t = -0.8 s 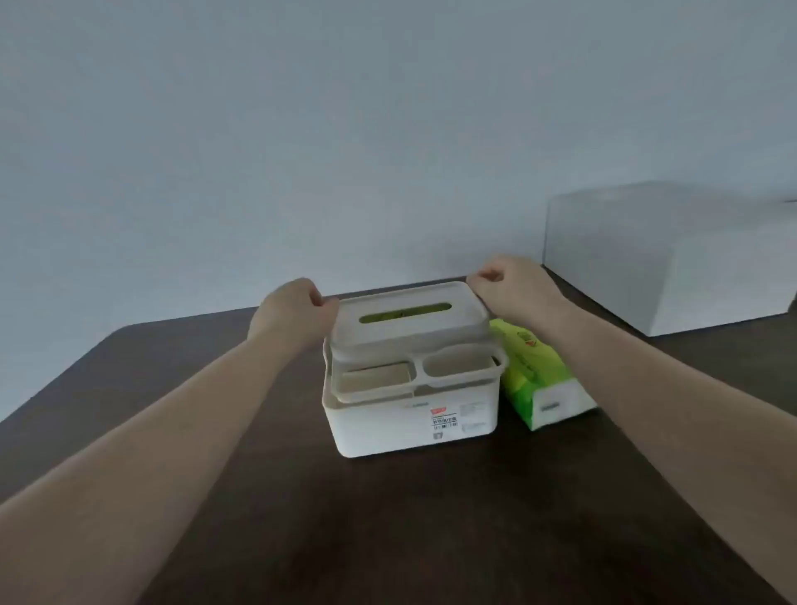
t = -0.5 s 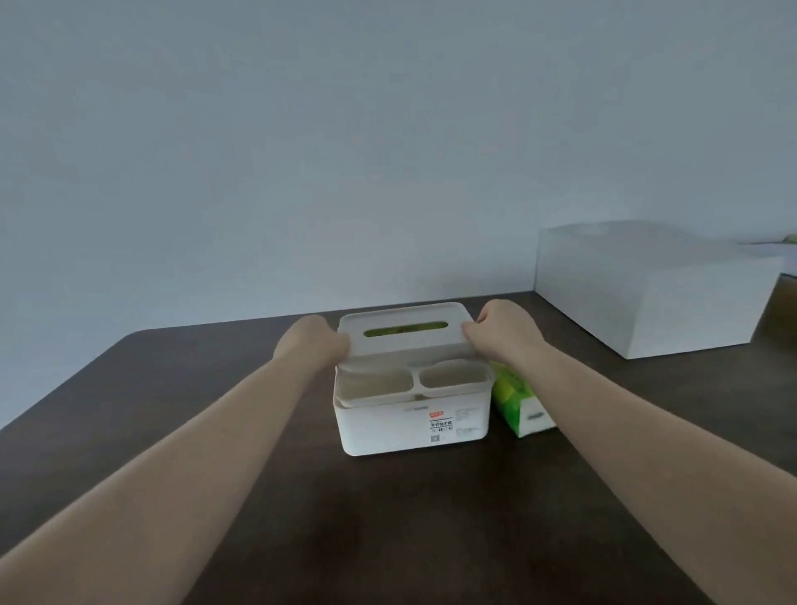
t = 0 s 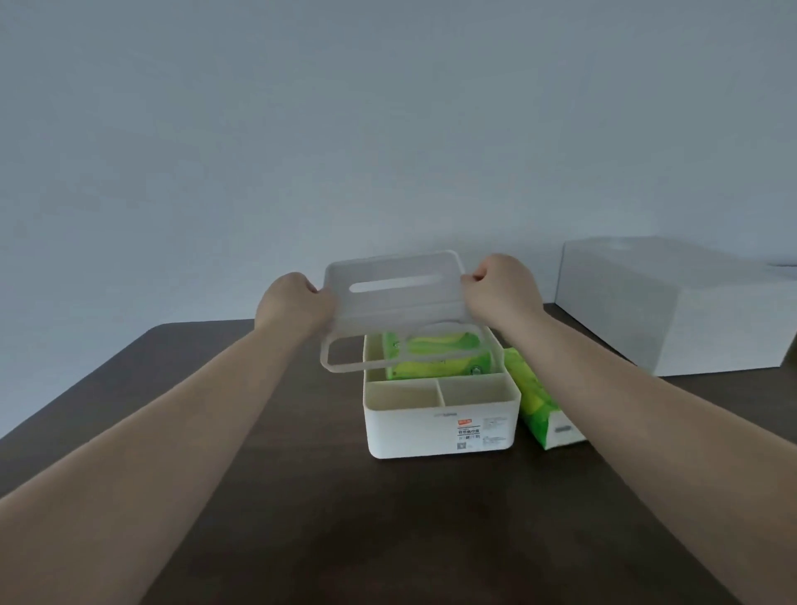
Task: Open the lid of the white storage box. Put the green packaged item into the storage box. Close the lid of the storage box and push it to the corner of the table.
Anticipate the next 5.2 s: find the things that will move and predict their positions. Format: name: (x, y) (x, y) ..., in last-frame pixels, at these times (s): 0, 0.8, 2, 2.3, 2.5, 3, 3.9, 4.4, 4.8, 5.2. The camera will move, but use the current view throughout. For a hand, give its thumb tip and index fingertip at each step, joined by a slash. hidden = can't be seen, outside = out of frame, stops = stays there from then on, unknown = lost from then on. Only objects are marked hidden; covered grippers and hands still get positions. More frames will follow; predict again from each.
white slotted lid: (401, 308) (249, 393) (292, 394) (292, 394) (292, 394) (292, 394) (292, 394) (278, 420) (267, 437) (237, 449)
flat green tissue pack: (435, 352) (435, 352) (453, 349) (453, 342) (417, 287) (348, 310) (350, 339) stops
full green tissue pack: (542, 405) (542, 405) (552, 395) (544, 373) (539, 323) (454, 289) (432, 350) (431, 363) (434, 362) (420, 355)
left hand: (316, 295)/(308, 307) (190, 424)/(194, 429) (466, 306)/(407, 313) (418, 330)/(420, 323) (371, 283)/(368, 276) (316, 328)/(303, 327) (312, 333)/(314, 335) (238, 436)/(208, 422) (215, 438)/(222, 447) (190, 400)/(197, 414)
right hand: (474, 275)/(485, 288) (341, 346)/(335, 356) (513, 411)/(533, 341) (535, 374)/(538, 326) (527, 332)/(543, 286) (456, 320)/(436, 246) (429, 359)/(405, 321) (388, 324)/(380, 333) (409, 334)/(405, 346) (415, 342)/(412, 354)

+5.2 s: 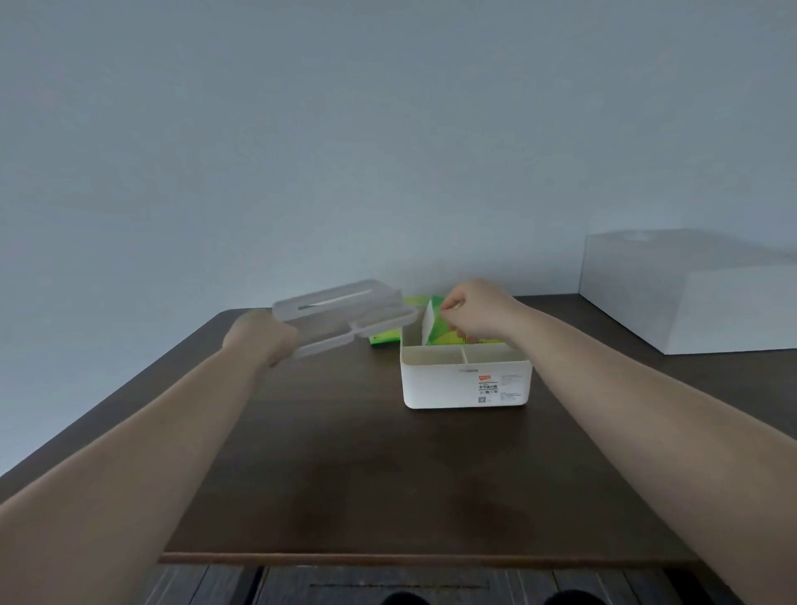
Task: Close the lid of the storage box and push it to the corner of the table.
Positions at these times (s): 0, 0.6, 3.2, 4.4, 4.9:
white slotted lid: (342, 316) (471, 296) (459, 318) (503, 307) (545, 277)
white storage box: (464, 369) (464, 369) (464, 369) (485, 364) (532, 328)
full green tissue pack: (448, 327) (463, 326) (463, 326) (479, 307) (524, 281)
left hand: (272, 347)/(277, 358) (389, 324)/(391, 325) (425, 312)/(414, 306) (424, 348)/(428, 360) unknown
right hand: (444, 309)/(442, 321) (514, 303)/(521, 322) (487, 303)/(499, 299) (557, 350)/(551, 360) unknown

